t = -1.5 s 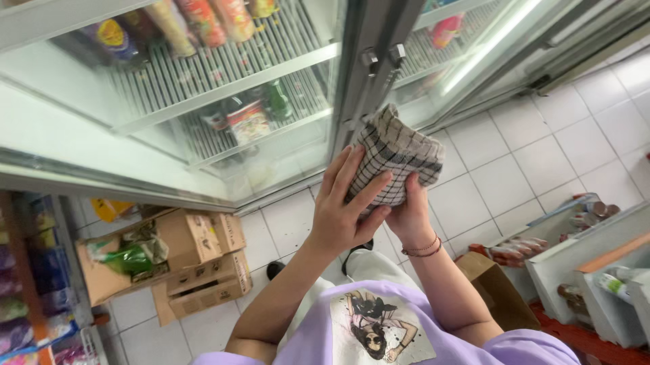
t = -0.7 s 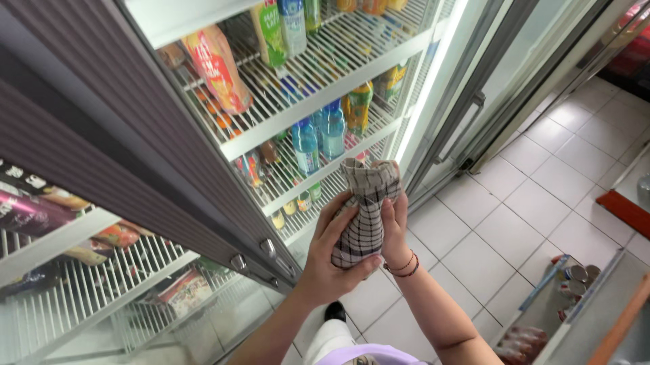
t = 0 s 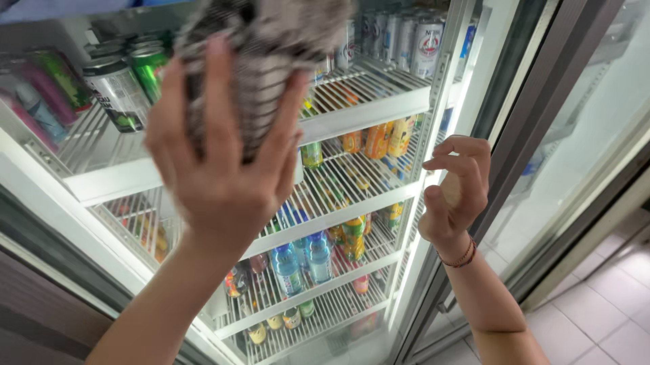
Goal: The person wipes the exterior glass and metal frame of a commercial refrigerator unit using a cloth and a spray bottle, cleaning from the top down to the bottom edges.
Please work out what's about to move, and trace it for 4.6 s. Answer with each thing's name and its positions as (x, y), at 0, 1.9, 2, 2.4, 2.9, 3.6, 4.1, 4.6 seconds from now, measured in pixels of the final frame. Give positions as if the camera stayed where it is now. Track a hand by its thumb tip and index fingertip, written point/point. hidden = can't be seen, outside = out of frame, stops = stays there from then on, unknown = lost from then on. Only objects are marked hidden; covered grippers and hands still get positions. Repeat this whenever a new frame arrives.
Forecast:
checkered cloth: (259, 66) outside outside outside (227, 0) outside (179, 305) (133, 130)
right hand: (430, 185)/(430, 164) outside outside outside (251, 115)/(233, 9) outside (204, 322)/(188, 300) unknown

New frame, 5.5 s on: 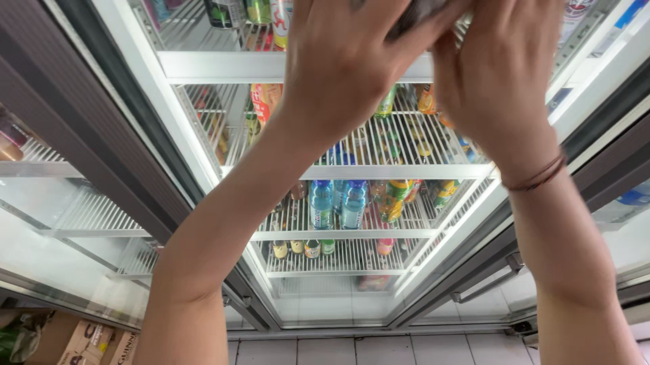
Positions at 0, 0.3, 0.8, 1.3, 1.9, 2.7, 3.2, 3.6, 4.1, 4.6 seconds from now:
checkered cloth: (416, 15) (418, 202) outside (444, 259) (471, 150) (282, 169) (272, 266) (260, 264) (243, 260) (291, 215)
left hand: (408, 70)/(435, 40) (417, 224)/(423, 210) (621, 87)/(641, 65) (437, 273)/(454, 265) (431, 188)/(449, 168) (276, 198)/(281, 182) (265, 288)/(262, 279) (205, 208)/(208, 190) (242, 288)/(246, 276) (292, 231)/(305, 214)
right hand: (449, 71)/(471, 12) (412, 221)/(424, 198) outside (444, 286)/(457, 263) (453, 180)/(485, 154) (319, 180)/(328, 150) (278, 285)/(277, 268) unknown

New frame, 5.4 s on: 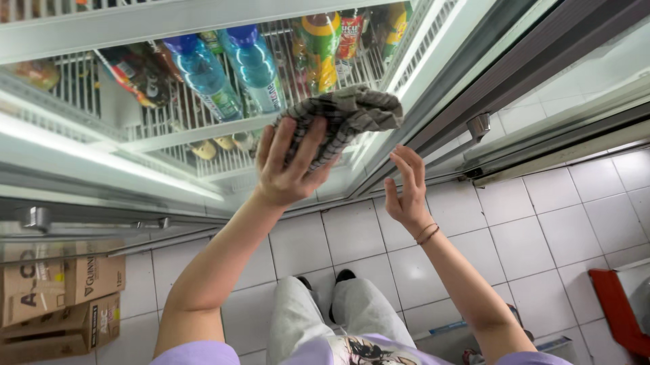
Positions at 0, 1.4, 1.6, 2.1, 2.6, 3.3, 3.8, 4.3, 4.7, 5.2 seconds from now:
checkered cloth: (335, 122) (351, 190) (308, 180) (279, 203) (253, 212) (231, 221) (203, 214) (235, 222) (286, 207) (279, 191)
left hand: (334, 153)/(338, 141) (347, 194)/(351, 189) (298, 188)/(304, 189) (276, 206)/(282, 205) (250, 213)/(254, 211) (243, 212)/(227, 215) (224, 210)/(209, 216) (244, 216)/(229, 221) (282, 213)/(285, 209) (289, 196)/(290, 201)
right hand: (387, 176)/(389, 156) (376, 201)/(382, 192) (357, 200)/(361, 191) (313, 209)/(315, 202) (278, 218)/(277, 208) (267, 205)/(269, 195) (275, 198)/(278, 185) (278, 221)/(279, 216) (299, 218)/(299, 215) (325, 217)/(323, 214)

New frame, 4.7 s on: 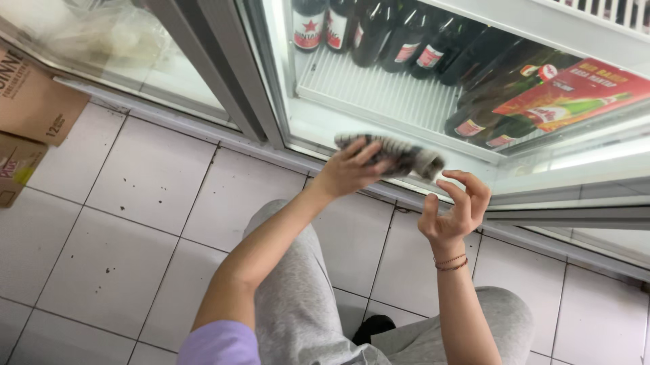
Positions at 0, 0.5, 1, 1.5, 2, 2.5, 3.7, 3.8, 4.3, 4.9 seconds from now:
checkered cloth: (394, 157) (494, 72) (409, 187) (609, 175) outside (491, 212) hidden hidden hidden hidden
left hand: (377, 164)/(390, 159) (489, 112)/(523, 116) (400, 194)/(412, 188) (551, 204)/(568, 197) outside (479, 221)/(495, 216) unknown
right hand: (434, 191)/(440, 184) (471, 223)/(478, 215) (517, 265)/(526, 257) (543, 285)/(551, 278) (549, 295)/(556, 289) (541, 286)/(547, 279) unknown

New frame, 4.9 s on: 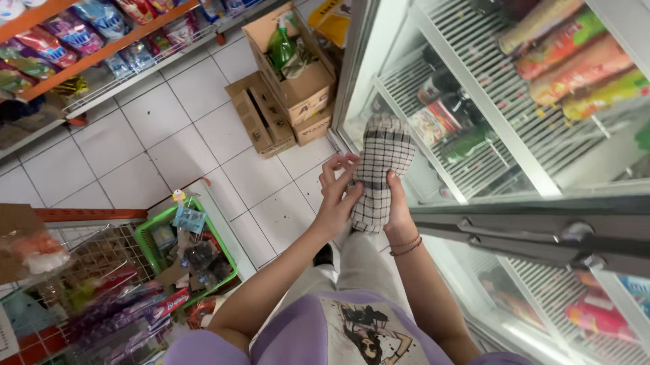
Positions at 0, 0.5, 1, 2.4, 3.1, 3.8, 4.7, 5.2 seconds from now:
checkered cloth: (381, 172) (299, 41) (303, 37) (305, 19) (363, 103) outside outside outside
green spray bottle: (281, 49) (281, 49) (281, 49) outside (314, 21) (444, 272) outside outside
olive green cloth: (298, 63) (298, 63) (298, 63) (290, 13) (360, 76) (434, 353) outside outside
left hand: (361, 185)/(359, 157) (274, 108)/(274, 97) (266, 44)/(270, 43) outside outside (498, 268)/(501, 286) outside outside
right hand: (391, 170)/(367, 157) (298, 33)/(296, 41) (299, 25)/(309, 39) (304, 14)/(311, 11) (357, 99)/(382, 88) outside outside outside

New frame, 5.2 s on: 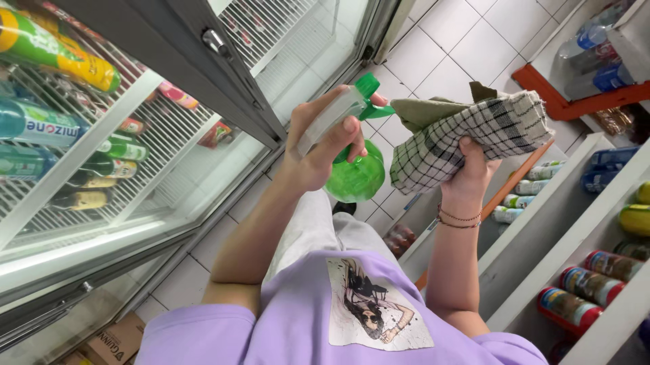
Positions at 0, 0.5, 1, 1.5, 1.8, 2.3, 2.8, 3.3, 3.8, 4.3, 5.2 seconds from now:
checkered cloth: (469, 140) outside outside outside outside outside outside outside outside outside (359, 200)
green spray bottle: (352, 157) outside hidden hidden hidden outside outside (427, 18) (431, 67) (402, 57) (417, 258)
olive green cloth: (427, 112) outside outside outside outside outside outside outside outside outside (372, 231)
left hand: (354, 119)/(378, 99) outside unknown
right hand: (465, 140)/(478, 116) outside outside outside outside outside outside outside outside outside (361, 203)/(340, 212)

